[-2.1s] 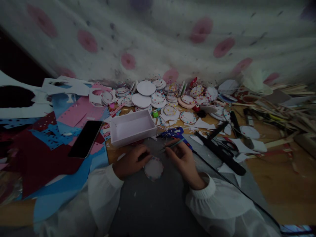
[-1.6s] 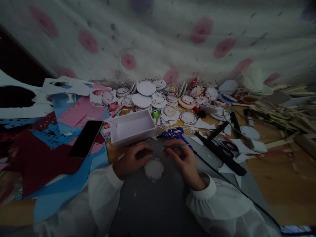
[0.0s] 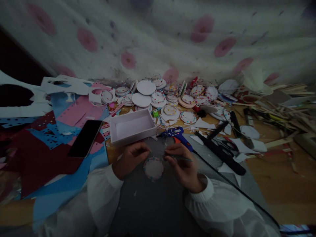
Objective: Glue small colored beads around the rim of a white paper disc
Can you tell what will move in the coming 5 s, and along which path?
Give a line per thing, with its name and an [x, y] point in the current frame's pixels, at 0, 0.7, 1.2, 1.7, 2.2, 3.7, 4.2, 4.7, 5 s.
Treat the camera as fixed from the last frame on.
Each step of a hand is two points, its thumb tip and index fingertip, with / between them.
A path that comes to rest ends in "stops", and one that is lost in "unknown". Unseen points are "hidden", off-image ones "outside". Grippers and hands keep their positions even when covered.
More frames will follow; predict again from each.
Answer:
teal tweezers: [177, 157] [174, 153] [174, 153] [178, 153] [180, 147] [179, 147] [177, 157] [176, 156] [177, 158]
left hand: [149, 152]/[149, 152] [147, 157]/[152, 153] [149, 151]/[149, 152] [145, 150]/[144, 150] [142, 146]/[141, 153] [143, 146]/[143, 149] [149, 152]/[149, 150] [150, 156]/[149, 158] [152, 161]/[151, 163]
right hand: [167, 157]/[167, 155] [167, 154]/[167, 154] [166, 154]/[166, 152] [169, 152]/[171, 153] [173, 145]/[175, 147] [172, 145]/[174, 146] [165, 154]/[168, 154] [168, 154]/[170, 154] [171, 155]/[175, 154]

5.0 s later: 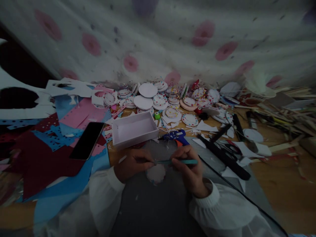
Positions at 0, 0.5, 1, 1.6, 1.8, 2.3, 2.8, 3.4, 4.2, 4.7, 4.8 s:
teal tweezers: [180, 161] [181, 162] [192, 153] [180, 160] [180, 158] [179, 158] [184, 154] [151, 165] [137, 157] [140, 160] [140, 162]
blue hot glue gun: [177, 136] [177, 136] [177, 136] [177, 136] [177, 136] [177, 136] [177, 136] [177, 136] [181, 131] [183, 132] [182, 134]
left hand: [154, 164]/[154, 166] [156, 170]/[156, 171] [153, 162]/[152, 163] [154, 162]/[152, 163] [154, 163]/[153, 163] [154, 162]/[151, 163] [153, 162]/[154, 165] [151, 150]/[148, 161] [143, 143]/[142, 157] [148, 146]/[147, 159] [148, 146]/[148, 161]
right hand: [174, 158]/[178, 157] [176, 159]/[182, 157] [186, 148]/[190, 149] [172, 159]/[175, 156] [172, 155]/[177, 154] [172, 156]/[175, 154] [176, 152]/[180, 152] [164, 167]/[156, 164] [180, 140]/[188, 135] [179, 142]/[189, 135] [178, 144]/[188, 137]

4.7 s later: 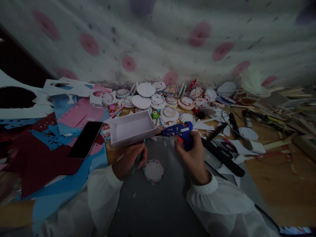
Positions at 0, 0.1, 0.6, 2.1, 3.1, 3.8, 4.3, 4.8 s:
white paper disc with beaded rim: [154, 171] [154, 171] [154, 171] [154, 171] [154, 171] [152, 171] [155, 164] [155, 164]
teal tweezers: [138, 159] [138, 161] [139, 162] [140, 162] [149, 152] [178, 141] [173, 142] [170, 145]
blue hot glue gun: [180, 131] [179, 133] [175, 137] stops
left hand: [146, 145]/[145, 158] [146, 145]/[146, 159] [148, 148]/[146, 163] [149, 148]/[146, 164] [151, 147]/[150, 160] [148, 157]/[150, 154] [152, 157]/[150, 152] [153, 159]/[153, 153]
right hand: [176, 141]/[185, 134] [175, 142]/[185, 135] [175, 145]/[180, 140] [176, 143]/[183, 137] [154, 164]/[147, 162] [178, 139]/[181, 138] [177, 139]/[174, 139] [171, 141]/[170, 143]

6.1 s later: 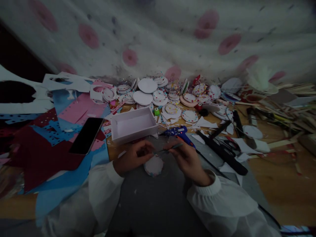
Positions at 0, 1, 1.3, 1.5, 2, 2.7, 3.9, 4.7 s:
teal tweezers: [169, 148] [170, 155] [171, 150] [172, 151] [171, 156] [171, 158] [170, 159] [182, 147]
right hand: [170, 150]/[166, 151] [167, 156]/[162, 156] [173, 152]/[168, 152] [172, 151]/[168, 151] [168, 158]/[163, 158] [170, 159]/[162, 158] [168, 160]/[161, 160] [180, 149]/[176, 148]

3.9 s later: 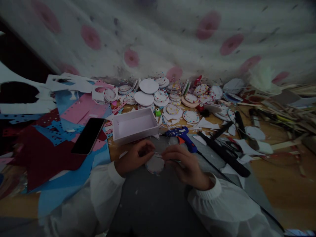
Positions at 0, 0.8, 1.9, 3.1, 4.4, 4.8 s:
white paper disc with beaded rim: [155, 163] [156, 162] [161, 162] stops
teal tweezers: [171, 160] [184, 148] [193, 136] [174, 136] [184, 137] [189, 143]
left hand: [155, 153]/[154, 150] [154, 151]/[153, 149] [147, 145]/[147, 129] [152, 156]/[154, 141] [152, 155]/[153, 139] [155, 157]/[150, 133]
right hand: [169, 161]/[162, 161] [182, 150]/[178, 149] [197, 135]/[194, 134] [167, 135]/[169, 135] [176, 135]/[181, 135] [182, 141]/[188, 141]

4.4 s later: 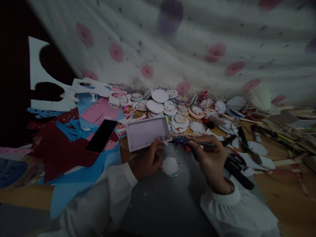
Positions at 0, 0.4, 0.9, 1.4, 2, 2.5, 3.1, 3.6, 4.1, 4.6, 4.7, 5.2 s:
white paper disc with beaded rim: [170, 166] [172, 165] [165, 162] [166, 161] [166, 161] [166, 162] [169, 162] [171, 164] stops
teal tweezers: [196, 143] [199, 150] [197, 150] [185, 151] [185, 150] [188, 151] [195, 152] [177, 158] [166, 161] [152, 159] [152, 160] [154, 162]
left hand: [162, 158]/[164, 143] [165, 160]/[162, 138] [163, 153]/[163, 145] [164, 153]/[165, 152] [163, 153]/[163, 154] [163, 154]/[163, 155] [163, 150]/[163, 155] [157, 144]/[155, 154] [163, 153]/[159, 161] [158, 151]/[153, 158] [159, 152]/[154, 158] [160, 155]/[154, 161]
right hand: [189, 140]/[193, 141] [192, 146]/[197, 147] [192, 148]/[196, 149] [182, 151]/[187, 152] [182, 150]/[187, 151] [184, 151]/[189, 152] [189, 151]/[194, 153] [182, 163]/[178, 166] [175, 167]/[168, 167] [186, 148]/[194, 144] [188, 146]/[196, 143] [187, 151]/[196, 146]

